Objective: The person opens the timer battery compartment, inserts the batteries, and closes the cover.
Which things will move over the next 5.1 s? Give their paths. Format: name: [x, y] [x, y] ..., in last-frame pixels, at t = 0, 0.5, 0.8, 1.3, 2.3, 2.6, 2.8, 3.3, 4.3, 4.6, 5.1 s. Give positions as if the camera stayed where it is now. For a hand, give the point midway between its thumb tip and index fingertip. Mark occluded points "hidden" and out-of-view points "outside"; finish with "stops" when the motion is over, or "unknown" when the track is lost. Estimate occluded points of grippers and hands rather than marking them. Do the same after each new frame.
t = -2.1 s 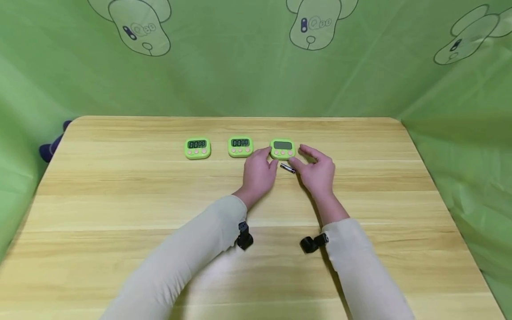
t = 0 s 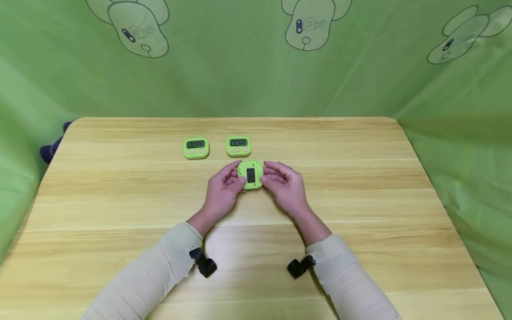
small black battery: [284, 166] [284, 166] [284, 166] [284, 166] [284, 166] [284, 166] [285, 167] [284, 165] [255, 168] stops
green battery cover: [259, 174] [260, 175] [260, 175] [261, 174] [269, 183] [269, 183] [269, 183] [269, 183] hidden hidden hidden
right hand: [274, 172] [270, 174] [270, 173] [271, 172] [286, 175] [299, 169] [295, 166] [295, 165] [270, 173] stops

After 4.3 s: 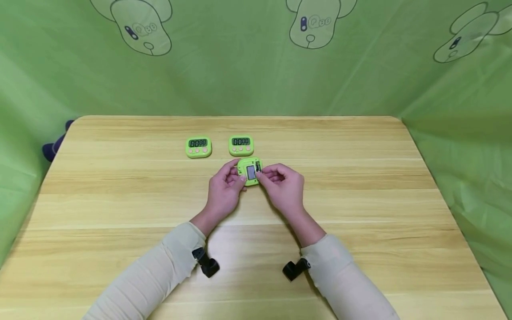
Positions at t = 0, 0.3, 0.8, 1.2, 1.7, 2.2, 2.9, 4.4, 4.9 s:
green digital timer: [250, 172] [250, 171] [251, 172] [251, 173] [251, 172] [251, 173] [252, 174] [258, 167] [277, 153]
green battery cover: hidden hidden hidden hidden [273, 183] [271, 183] [262, 174] [265, 165] hidden
left hand: [256, 168] [255, 168] [256, 168] [257, 168] [257, 168] [256, 169] [257, 169] [263, 165] [281, 154]
right hand: [273, 173] [276, 173] [272, 172] [273, 171] [286, 179] [284, 180] [275, 170] [280, 169] [298, 157]

